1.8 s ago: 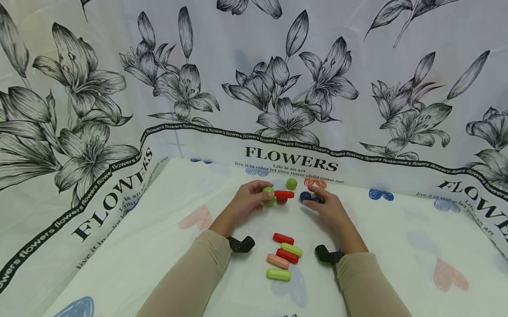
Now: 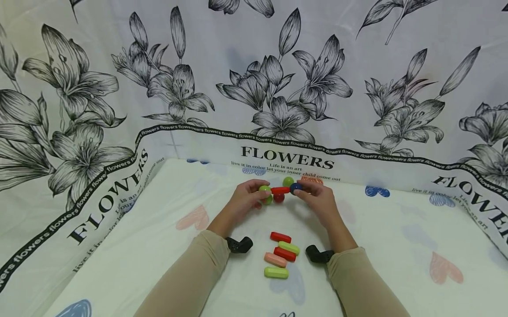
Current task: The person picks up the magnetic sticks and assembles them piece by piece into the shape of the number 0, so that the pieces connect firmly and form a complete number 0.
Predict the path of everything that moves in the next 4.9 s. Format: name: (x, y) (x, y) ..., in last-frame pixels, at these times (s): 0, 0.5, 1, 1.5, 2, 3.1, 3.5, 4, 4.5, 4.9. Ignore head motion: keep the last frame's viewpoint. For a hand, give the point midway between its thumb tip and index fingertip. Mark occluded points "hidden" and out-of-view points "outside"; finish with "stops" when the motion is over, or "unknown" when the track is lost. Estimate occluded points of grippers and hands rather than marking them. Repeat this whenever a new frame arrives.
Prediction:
green magnetic ball: (264, 191) (269, 195) (270, 201) (269, 210) (266, 208) (266, 212) (267, 214) (266, 215) (265, 212) (260, 205)
red magnetic stick: (280, 190) (283, 191) (284, 193) (280, 198) (275, 193) (279, 200) (279, 200) (279, 201) (278, 198) (272, 190)
blue magnetic ball: (295, 188) (297, 186) (295, 184) (288, 186) (280, 183) (288, 193) (288, 193) (288, 193) (286, 190) (280, 181)
blue magnetic ball: (312, 202) (312, 202) (312, 202) (312, 202) (312, 202) (300, 198) stops
left hand: (264, 188) (266, 189) (271, 194) (276, 198) (272, 195) (274, 201) (276, 203) (275, 203) (273, 200) (267, 190)
right hand: (290, 186) (294, 183) (293, 182) (286, 186) (306, 187) (293, 196) (291, 197) (291, 197) (294, 194) (276, 221)

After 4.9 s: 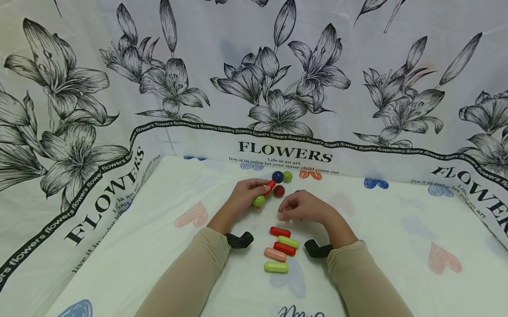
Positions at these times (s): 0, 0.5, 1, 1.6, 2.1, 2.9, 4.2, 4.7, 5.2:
green magnetic ball: (259, 201) (259, 200) (260, 201) (259, 201) (260, 203) (255, 224) stops
red magnetic stick: (270, 186) (270, 186) (270, 187) (270, 187) (271, 189) (263, 208) stops
blue magnetic ball: (278, 177) (277, 177) (277, 177) (278, 177) (279, 179) (271, 192) (264, 189) stops
red magnetic stick: (280, 232) (278, 233) (273, 229) (293, 187) (292, 187) (283, 197) (280, 194) stops
right hand: (274, 216) (270, 233) (266, 231) (285, 185) (284, 184) (276, 198) (286, 220) (280, 239) (275, 244)

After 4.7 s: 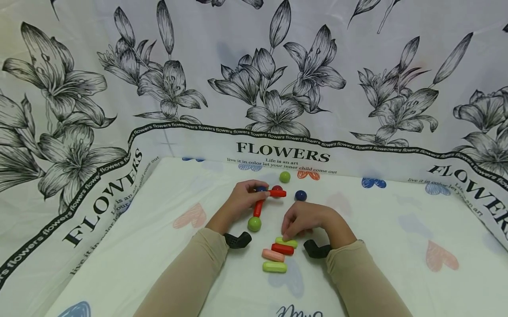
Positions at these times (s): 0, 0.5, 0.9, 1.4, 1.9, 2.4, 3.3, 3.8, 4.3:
blue magnetic ball: (301, 195) (301, 195) (301, 195) (301, 195) (300, 198) (301, 195) (291, 193) stops
right hand: (279, 239) (274, 243) (271, 246) (270, 241) (288, 193) (292, 195) (285, 192) (285, 193) (288, 194)

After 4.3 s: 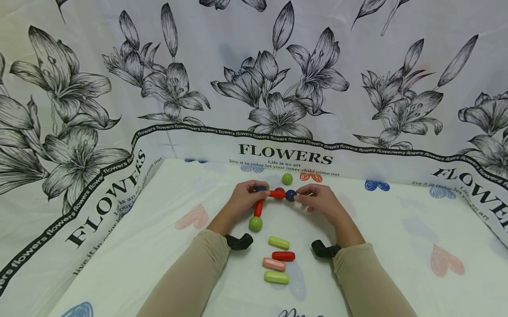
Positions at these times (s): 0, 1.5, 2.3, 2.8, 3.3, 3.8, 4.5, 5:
green magnetic ball: (256, 224) (256, 224) (257, 227) (260, 227) (267, 229) (270, 230) (281, 233) (291, 236)
red magnetic stick: (259, 208) (259, 210) (261, 210) (262, 210) (265, 211) (267, 212) (276, 217) (283, 220)
blue magnetic ball: (261, 189) (262, 192) (263, 191) (264, 191) (264, 193) (263, 195) (270, 200) (276, 206)
red magnetic stick: (277, 194) (277, 199) (278, 198) (278, 197) (279, 192) (278, 192) (282, 196) (288, 200)
lime green magnetic stick: (279, 242) (270, 242) (294, 216) (296, 212) (300, 203) (301, 202) (306, 198) (310, 199)
left hand: (264, 190) (265, 193) (265, 193) (265, 193) (267, 195) (267, 197) (273, 202) (275, 209)
right hand: (291, 196) (265, 246) (289, 216) (289, 211) (292, 200) (292, 199) (298, 198) (305, 199)

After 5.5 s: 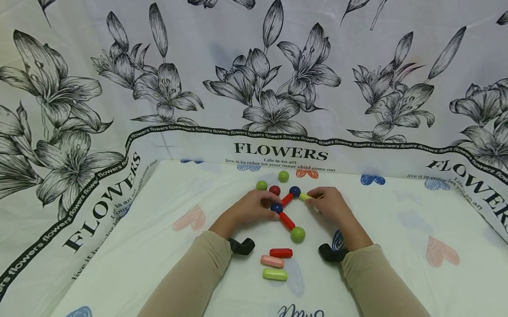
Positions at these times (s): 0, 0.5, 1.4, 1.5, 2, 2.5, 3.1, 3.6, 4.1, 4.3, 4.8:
red magnetic stick: (281, 253) (281, 253) (281, 253) (281, 253) (275, 253) (312, 231) (313, 241) stops
right hand: (303, 199) (302, 199) (283, 213) (277, 227) (270, 258) (299, 232) (302, 240) (300, 237) (293, 203) (284, 189) (271, 185)

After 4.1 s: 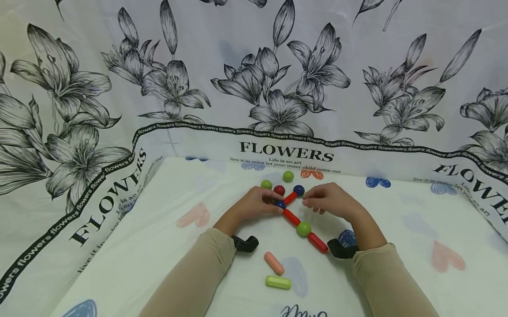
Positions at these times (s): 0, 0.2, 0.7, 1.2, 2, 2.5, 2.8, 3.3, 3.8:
red magnetic ball: (279, 190) (279, 190) (279, 190) (276, 191) (300, 187) (324, 202) (325, 206) stops
right hand: (298, 204) (289, 190) (276, 185) (271, 193) (295, 188) (320, 201) (320, 206) (317, 207) (313, 208)

